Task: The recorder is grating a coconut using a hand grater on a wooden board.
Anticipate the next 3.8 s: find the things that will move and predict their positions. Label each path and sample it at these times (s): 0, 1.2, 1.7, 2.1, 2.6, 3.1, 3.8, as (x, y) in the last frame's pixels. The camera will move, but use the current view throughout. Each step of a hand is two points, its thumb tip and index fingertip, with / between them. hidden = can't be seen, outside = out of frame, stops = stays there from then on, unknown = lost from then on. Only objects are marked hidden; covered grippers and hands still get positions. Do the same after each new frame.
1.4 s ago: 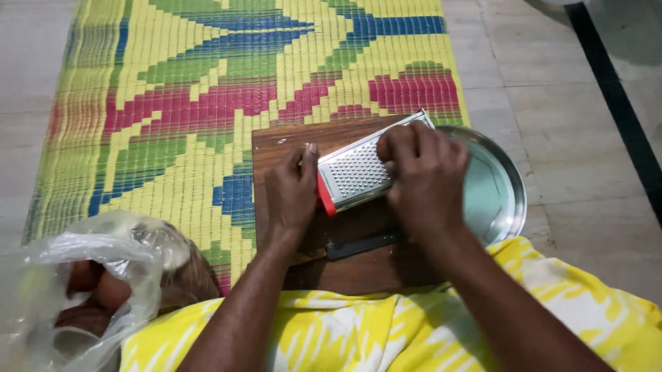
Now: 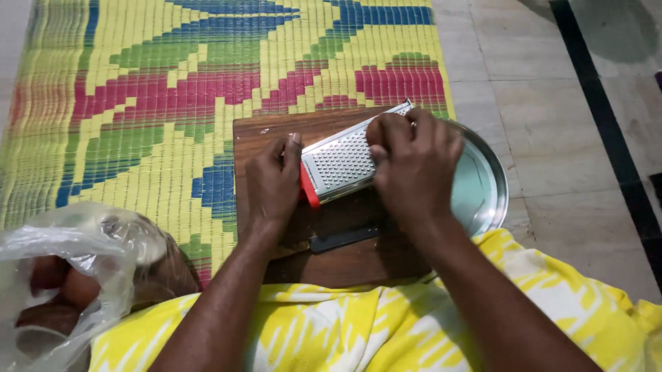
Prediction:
brown coconut piece: (381, 131) (340, 152) (346, 148) (374, 133) (366, 137) (366, 137) (382, 131)
right hand: (379, 146)/(385, 122) (328, 173)/(335, 147) (335, 168)/(344, 142) (364, 151)/(374, 128) (358, 153)/(367, 131) (354, 156)/(367, 135) (376, 144)/(388, 114)

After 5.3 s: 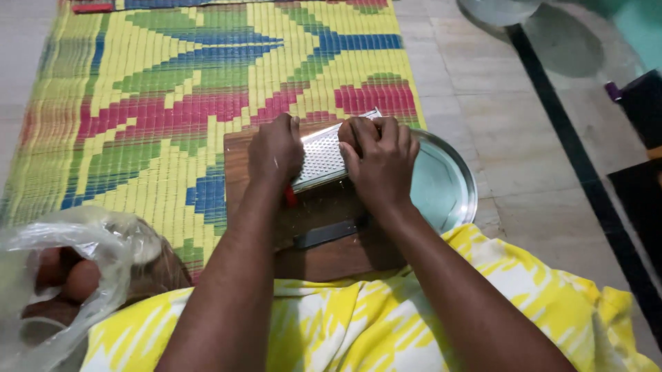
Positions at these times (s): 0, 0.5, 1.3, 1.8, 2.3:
right hand: (342, 148)/(354, 122) (336, 155)/(345, 126) (335, 155)/(344, 130) (336, 134)/(347, 117) (335, 132)/(345, 115)

